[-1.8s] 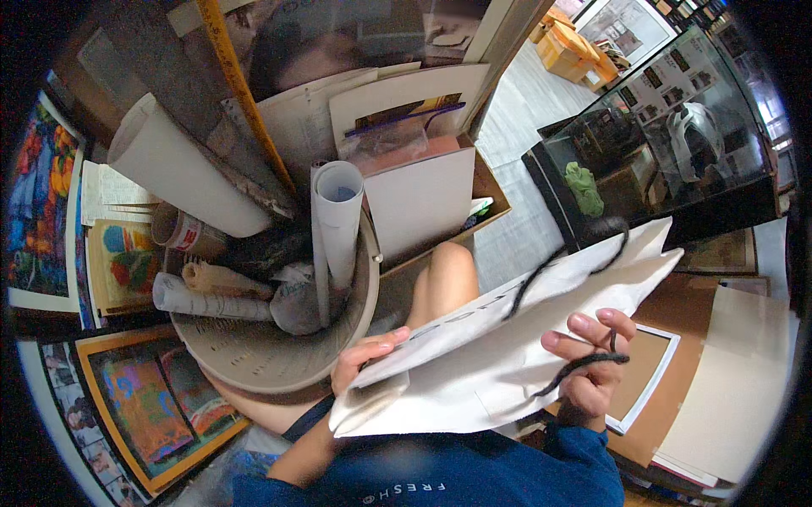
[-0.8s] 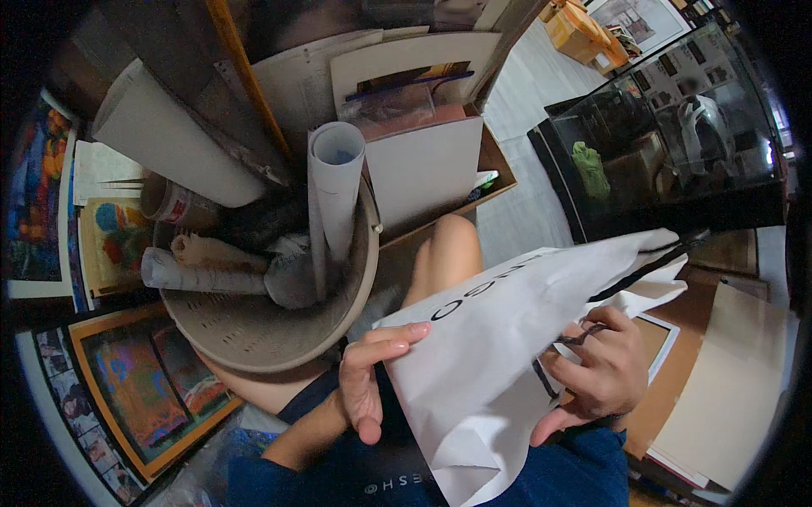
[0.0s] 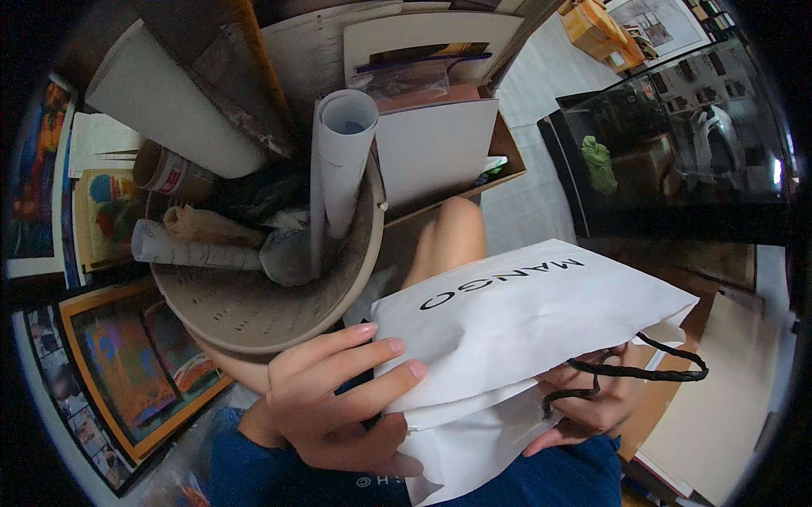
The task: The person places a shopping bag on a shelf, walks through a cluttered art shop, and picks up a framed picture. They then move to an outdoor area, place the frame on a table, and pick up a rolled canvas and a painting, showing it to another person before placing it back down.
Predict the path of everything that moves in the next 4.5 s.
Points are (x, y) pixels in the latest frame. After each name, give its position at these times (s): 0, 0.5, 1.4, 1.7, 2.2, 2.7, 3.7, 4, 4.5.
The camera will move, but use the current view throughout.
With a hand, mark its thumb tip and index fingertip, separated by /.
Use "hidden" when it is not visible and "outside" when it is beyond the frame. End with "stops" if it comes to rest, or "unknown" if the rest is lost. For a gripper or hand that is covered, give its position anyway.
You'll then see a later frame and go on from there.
white MANGO paper shopping bag: (520, 332) (521, 317) (630, 199) (657, 106) (573, 63) (449, 25) (431, 19) (438, 20) (456, 38)
left hand: (428, 478)/(374, 415) (418, 466)/(416, 407) (483, 128)/(458, 80) (470, 111)/(450, 64) (501, 176)/(511, 154) (496, 159)/(503, 127) (383, 295)/(381, 253) (383, 295)/(379, 253) (380, 312)/(362, 261)
right hand: (539, 433)/(558, 385) (586, 375)/(617, 385) (730, 257)/(736, 250) (743, 177)/(746, 171) (666, 68)/(668, 59) outside outside outside (426, 204)/(423, 188)

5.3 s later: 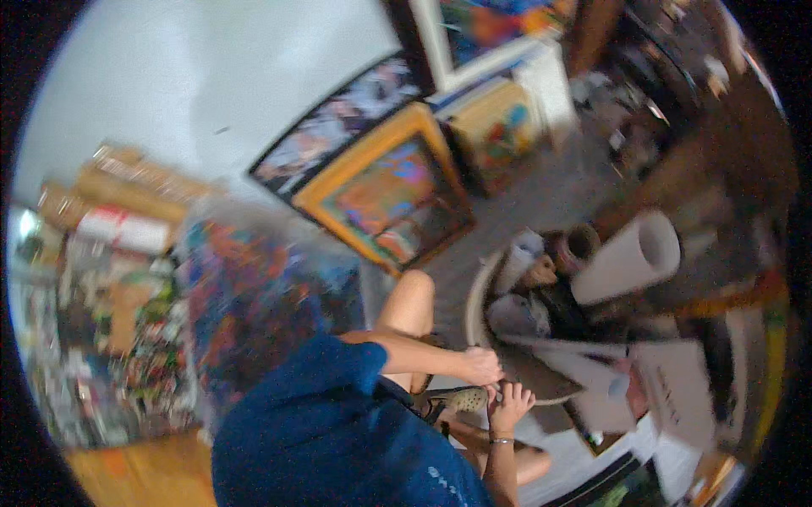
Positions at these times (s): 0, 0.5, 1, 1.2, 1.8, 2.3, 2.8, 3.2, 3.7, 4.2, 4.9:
left hand: (489, 388)/(491, 373) (463, 433)/(463, 412) (336, 395)/(331, 389) (357, 412)/(352, 399) (494, 419)/(476, 412) outside outside outside outside unknown
right hand: (491, 387)/(507, 388) (439, 484)/(444, 470) (417, 486)/(416, 475) (433, 486)/(442, 483) outside outside outside outside outside outside (715, 481)/(711, 479)

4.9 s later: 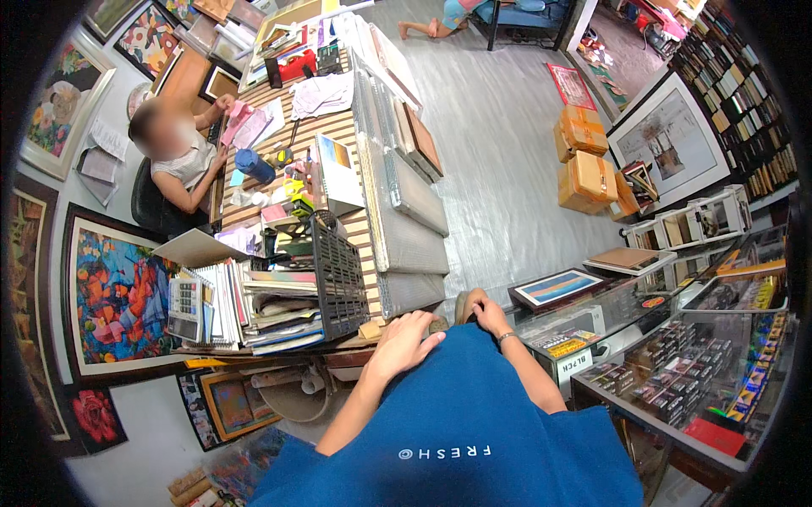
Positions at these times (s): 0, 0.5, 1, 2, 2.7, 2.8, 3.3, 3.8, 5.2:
left hand: (442, 336)/(435, 319) (438, 271)/(421, 264) (399, 269)/(363, 253) (412, 231)/(392, 240) (455, 64)/(451, 73) (462, 65)/(457, 73) (432, 73)/(432, 79) (422, 30)/(422, 36) outside
right hand: (474, 306)/(477, 304) (504, 321)/(509, 326) (504, 340)/(503, 344) (534, 211)/(535, 222) (535, 118)/(539, 124) (532, 113)/(535, 119) (511, 37)/(510, 38) (490, 22)/(491, 24) outside

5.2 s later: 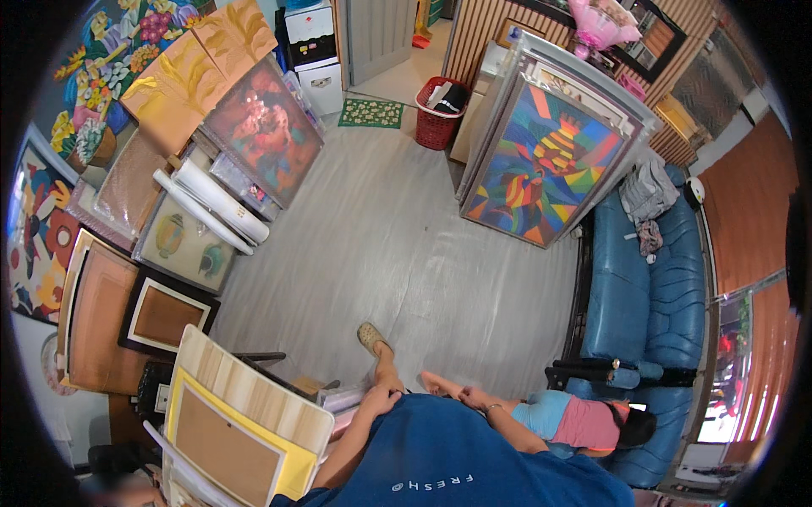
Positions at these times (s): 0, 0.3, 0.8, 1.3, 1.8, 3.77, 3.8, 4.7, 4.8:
left hand: (399, 393)/(395, 390) (354, 325)/(352, 328) (330, 324)/(331, 330) (353, 344)/(359, 349) (309, 386)/(309, 392) (306, 427)/(318, 436) stops
right hand: (458, 394)/(460, 394) (462, 329)/(459, 332) (426, 289)/(430, 291) (335, 179)/(337, 182) (277, 260)/(280, 260) (183, 357)/(179, 345) stops

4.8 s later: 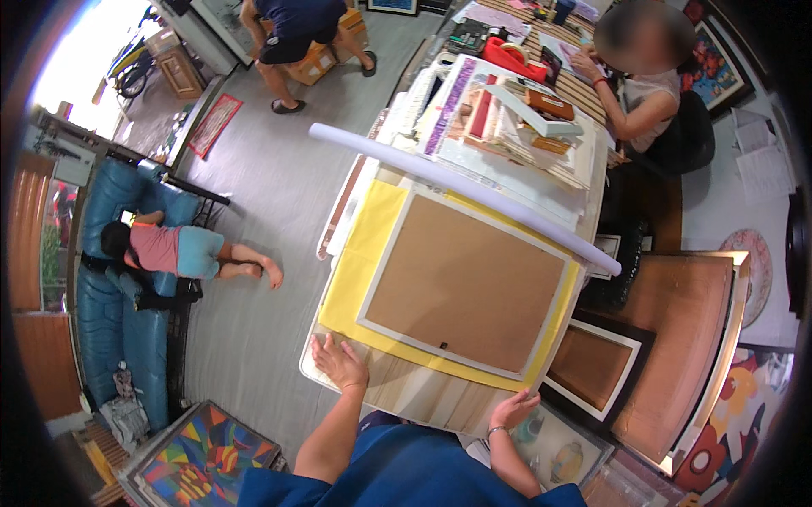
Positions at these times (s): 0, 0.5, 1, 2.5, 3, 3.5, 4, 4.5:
left hand: (344, 346)/(329, 336) (351, 340)/(333, 333) (295, 393)/(286, 381) (212, 298)/(216, 304) (177, 189)/(181, 187) (180, 187)/(183, 193) (160, 139)/(163, 141) (142, 129)/(145, 131)
right hand: (529, 390)/(536, 393) (531, 387)/(542, 392) (378, 432)/(390, 425) (277, 276)/(281, 284) (260, 163)/(261, 168) (240, 114)/(245, 116) (184, 71)/(187, 72) (184, 71)/(188, 72)

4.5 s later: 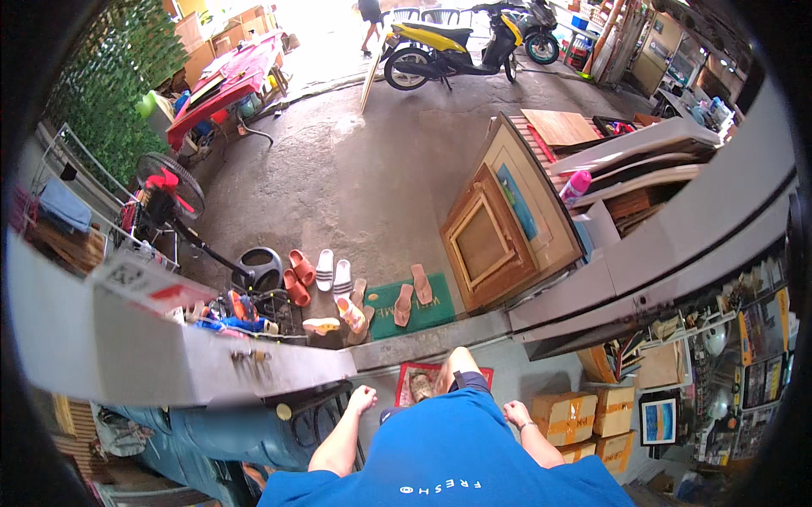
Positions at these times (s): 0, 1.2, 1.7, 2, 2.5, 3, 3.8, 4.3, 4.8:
left hand: (374, 390)/(374, 393) (342, 229)/(340, 237) (353, 140)/(345, 148) (357, 155)/(353, 161) (380, 114)/(378, 119) (405, 83)/(402, 84) (447, 83)/(441, 87) (492, 92)/(487, 94) (545, 105)/(542, 106)
right hand: (503, 406)/(503, 410) (462, 288)/(462, 292) (436, 210)/(436, 215) (440, 159)/(440, 164) (448, 124)/(448, 128) (443, 122)/(441, 126) (505, 121)/(502, 123) (486, 125)/(482, 126) (525, 106)/(523, 110)

